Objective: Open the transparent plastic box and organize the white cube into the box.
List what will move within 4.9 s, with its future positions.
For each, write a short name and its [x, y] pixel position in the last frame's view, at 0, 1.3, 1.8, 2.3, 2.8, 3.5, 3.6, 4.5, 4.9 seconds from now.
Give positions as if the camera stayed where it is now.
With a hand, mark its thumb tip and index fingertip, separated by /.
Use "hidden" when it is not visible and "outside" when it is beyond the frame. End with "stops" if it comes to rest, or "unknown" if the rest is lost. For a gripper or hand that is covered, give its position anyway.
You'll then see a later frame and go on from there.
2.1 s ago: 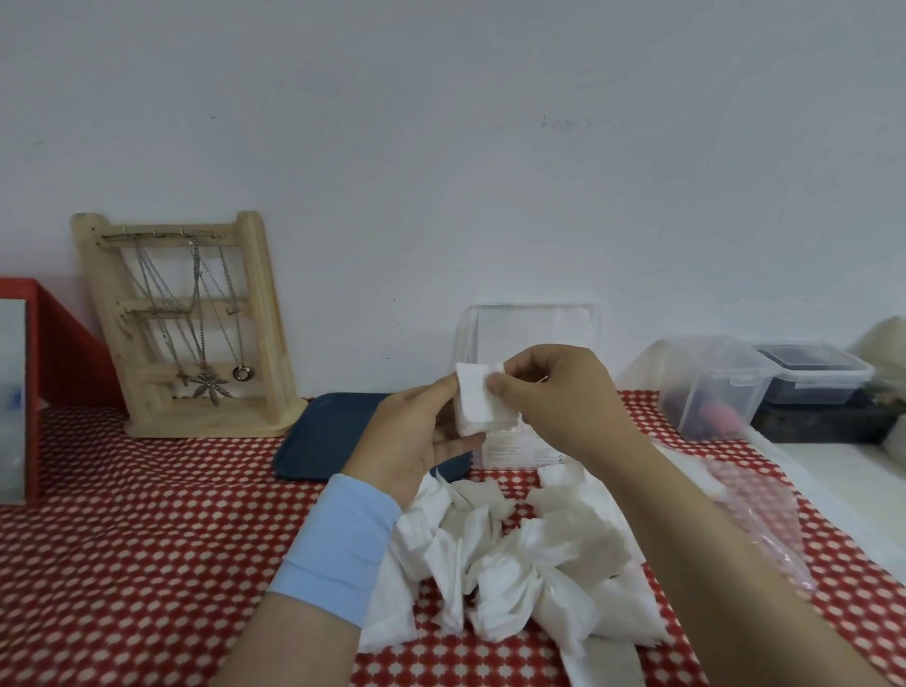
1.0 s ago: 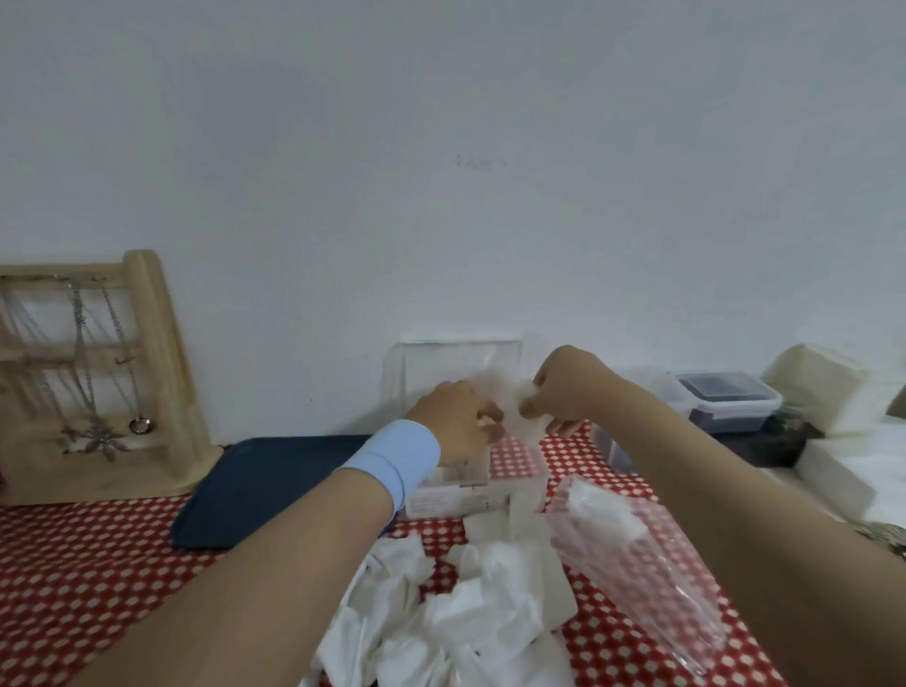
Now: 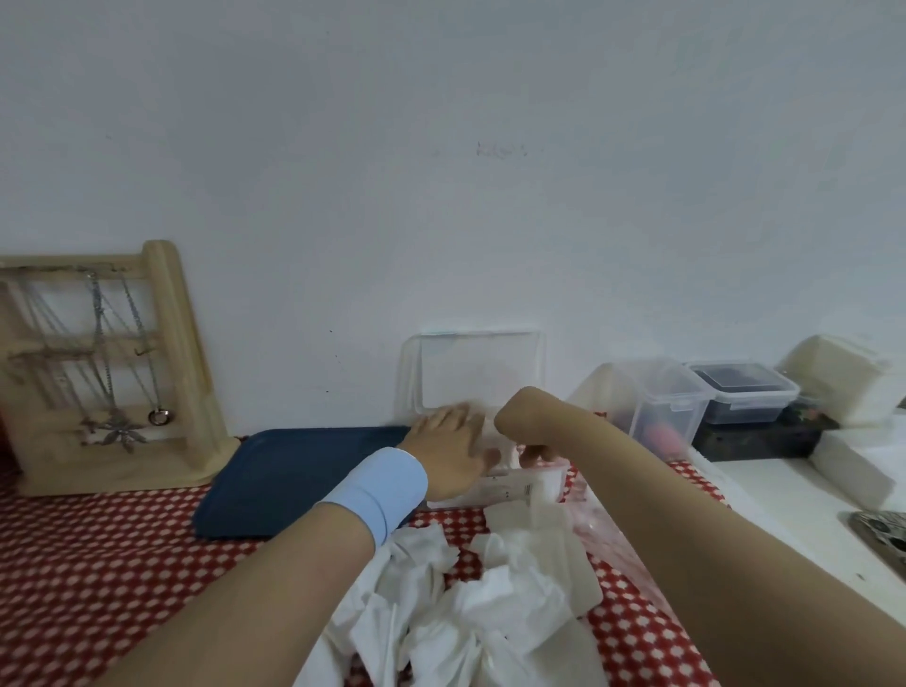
stack of white cotton pads: hidden [492, 558] [480, 490] [465, 498] [459, 487] [456, 448] [457, 439] [462, 437] [459, 429]
left hand: [494, 448]/[481, 409] [489, 598]/[493, 576] [474, 470]/[457, 449] [453, 499]/[450, 452] [425, 499]/[436, 466] [428, 449]/[439, 450] [425, 448]/[437, 447] [441, 462]/[467, 439] [429, 436]/[459, 435]
right hand: [516, 425]/[514, 433] [503, 532]/[479, 527] [491, 458]/[484, 464] [475, 467]/[463, 490] [482, 443]/[467, 462] [461, 434]/[467, 440] [461, 424]/[471, 435] [466, 423]/[471, 415] [471, 408]/[475, 397]

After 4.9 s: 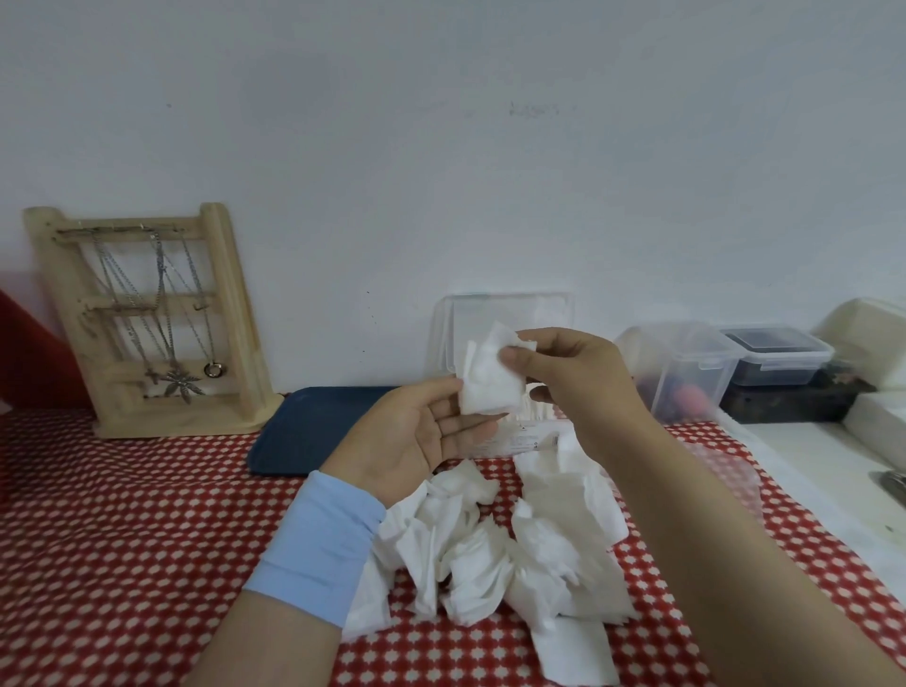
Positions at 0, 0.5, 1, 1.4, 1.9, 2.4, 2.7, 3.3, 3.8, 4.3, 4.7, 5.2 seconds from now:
stack of white cotton pads: [493, 373] [486, 389] [490, 403] [485, 414] [471, 408] [466, 411] [457, 407] [456, 407] [484, 401] [485, 394] [490, 404] [512, 409]
left hand: [465, 377]/[492, 380] [465, 380]/[485, 386] [486, 398]/[498, 402] [482, 419]/[496, 412] [472, 402]/[480, 402] [465, 407]/[473, 401] [454, 397]/[461, 392] [457, 392]/[462, 393] [475, 399]/[489, 398] [457, 381]/[475, 390] [468, 375]/[490, 390] [508, 420]/[513, 402]
right hand: [504, 352]/[508, 344] [486, 385]/[495, 376] [481, 397]/[504, 391] [483, 393]/[489, 400] [572, 433]/[577, 416] [568, 436]/[559, 417] [539, 379]/[545, 375] [506, 367]/[507, 380] [493, 383]/[496, 375] [493, 387]/[503, 373] [483, 397]/[504, 400] [608, 444]/[590, 408]

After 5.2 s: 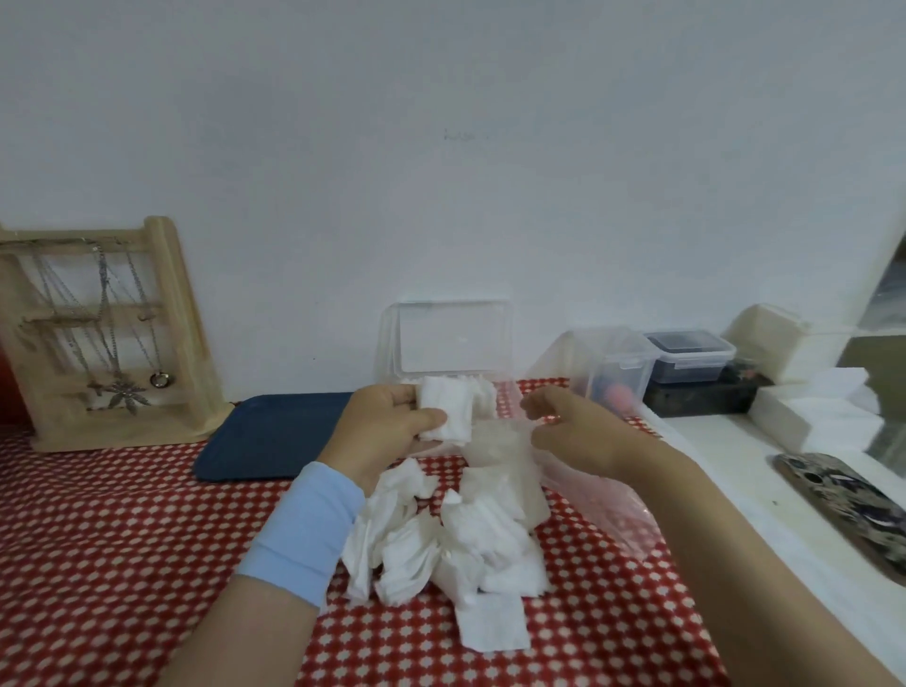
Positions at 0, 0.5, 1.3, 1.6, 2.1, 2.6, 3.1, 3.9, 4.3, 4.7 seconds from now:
stack of white cotton pads: [446, 408] [464, 409] [445, 406] [448, 405] [453, 407] [452, 408] [445, 404] [511, 353] [507, 372] [485, 397]
clear plastic bag: [600, 499] [625, 501] [619, 464] stops
left hand: [442, 418]/[448, 401] [460, 419]/[469, 404] [428, 408]/[438, 401] [432, 391]/[444, 400] [442, 388]/[455, 399] [452, 423]/[456, 406] [444, 400]/[455, 398] [488, 371]/[492, 368] [474, 388]/[483, 386] [472, 393]/[469, 368]
right hand: [536, 438]/[522, 406] [599, 460]/[574, 445] [474, 384]/[477, 391] [457, 389]/[471, 395] [447, 387]/[464, 389] [465, 375]/[463, 392] [455, 398]/[453, 395] [516, 352]/[529, 351] [510, 364]/[524, 357] [493, 372]/[499, 377]

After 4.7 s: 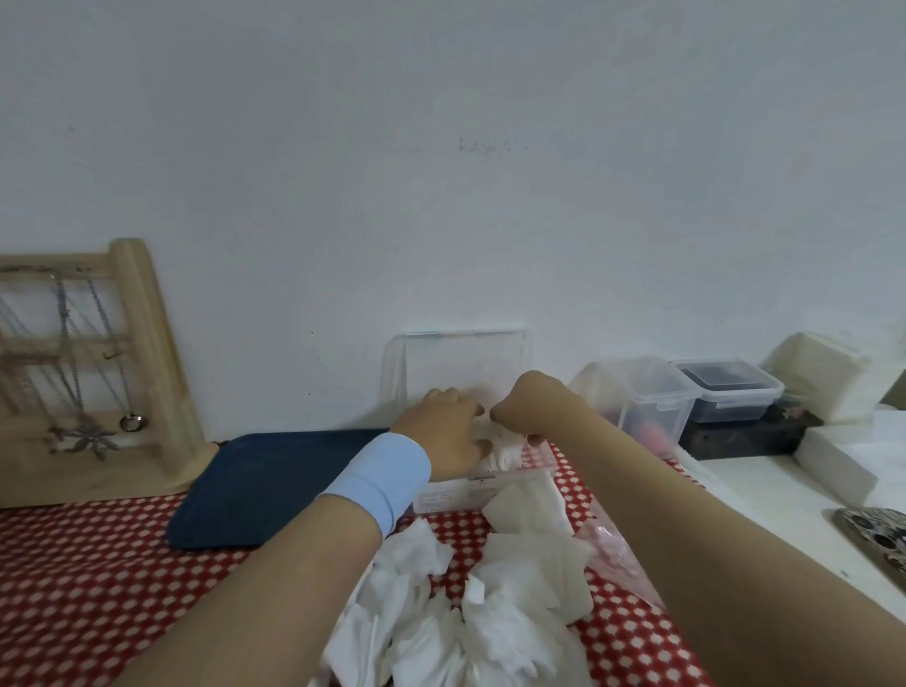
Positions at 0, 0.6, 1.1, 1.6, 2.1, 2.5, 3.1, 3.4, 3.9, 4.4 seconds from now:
stack of white cotton pads: [503, 442] [478, 439] hidden hidden hidden hidden hidden hidden hidden hidden
stack of white cotton pads: hidden hidden hidden [480, 510] [434, 474] [410, 466] [445, 497] [444, 494] [445, 496] [432, 462]
left hand: [488, 439]/[483, 406] [491, 454]/[465, 404] [488, 513]/[504, 507] [477, 507]/[483, 507] [426, 472]/[430, 477] [401, 462]/[415, 463] [428, 467]/[437, 468] [420, 467]/[429, 471] [418, 475]/[425, 478] [398, 447]/[410, 451]
right hand: [510, 412]/[518, 419] [495, 433]/[486, 427] [493, 538]/[526, 549] [481, 494]/[485, 489] [493, 564]/[479, 540] [480, 478]/[466, 469] [458, 524]/[450, 478] [468, 521]/[469, 470] [467, 477]/[464, 490] [449, 454]/[454, 456]

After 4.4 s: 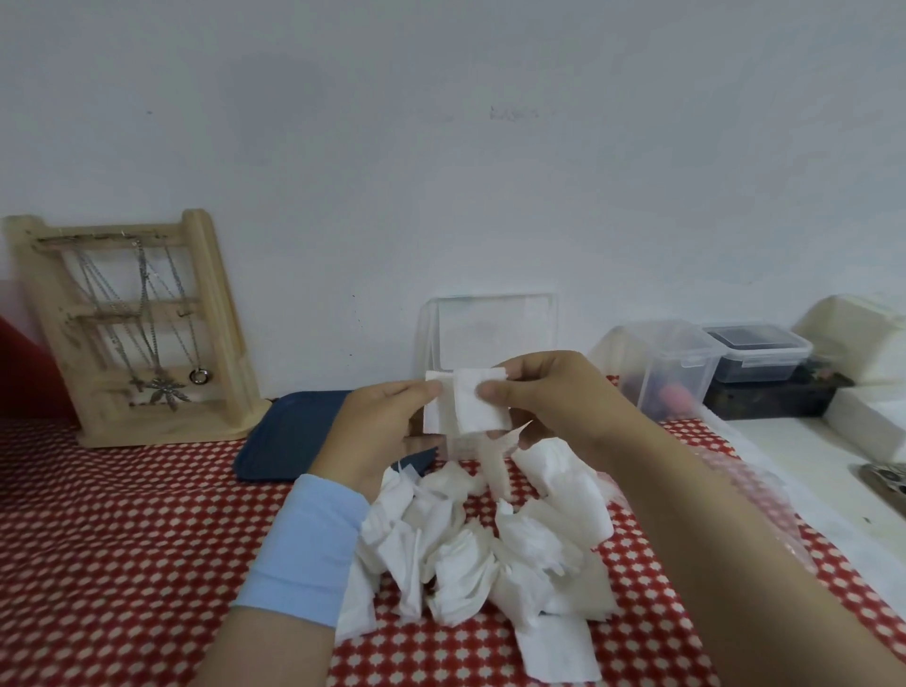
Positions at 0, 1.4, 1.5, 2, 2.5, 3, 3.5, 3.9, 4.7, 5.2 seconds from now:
stack of white cotton pads: [467, 401] [452, 413] [450, 412] [468, 417] [481, 390] [488, 400] [456, 396] [450, 399] [499, 402] [480, 409]
left hand: [436, 388]/[447, 392] [448, 414]/[454, 402] [444, 411]/[448, 398] [452, 411]/[465, 405] [453, 380]/[473, 384] [487, 408]/[493, 396] [449, 395]/[457, 394] [442, 393]/[450, 395] [478, 392]/[500, 401] [478, 425]/[482, 403]
right hand: [482, 392]/[486, 396] [514, 432]/[502, 433] [516, 419]/[507, 426] [512, 401]/[500, 400] [491, 394]/[498, 400] [488, 398]/[498, 397] [512, 473]/[522, 455] [514, 396]/[497, 395] [489, 390]/[496, 373] [529, 432]/[529, 432]

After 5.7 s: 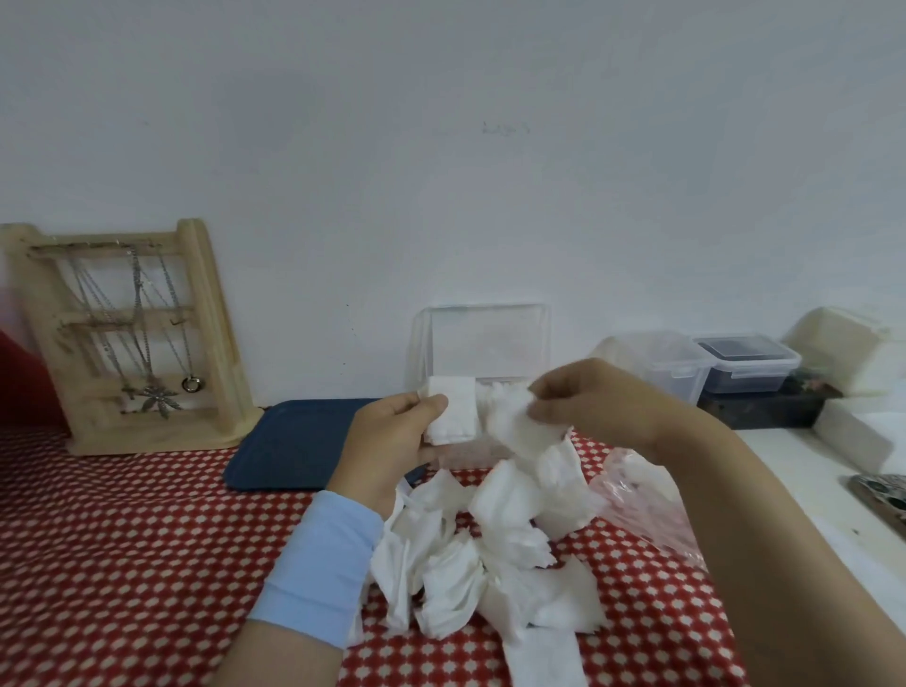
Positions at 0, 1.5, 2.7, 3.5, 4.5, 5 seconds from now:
stack of white cotton pads: [452, 409] [538, 352] [546, 403] [518, 402] hidden hidden
left hand: [442, 402]/[450, 408] [477, 345]/[459, 327] [516, 401]/[514, 393] [498, 403]/[481, 366] [472, 471]/[473, 469] [488, 472]/[493, 469]
right hand: [530, 409]/[521, 412] [543, 344]/[545, 348] [545, 386]/[557, 379] [537, 364]/[549, 373] [509, 532]/[500, 510] [494, 520]/[484, 507]

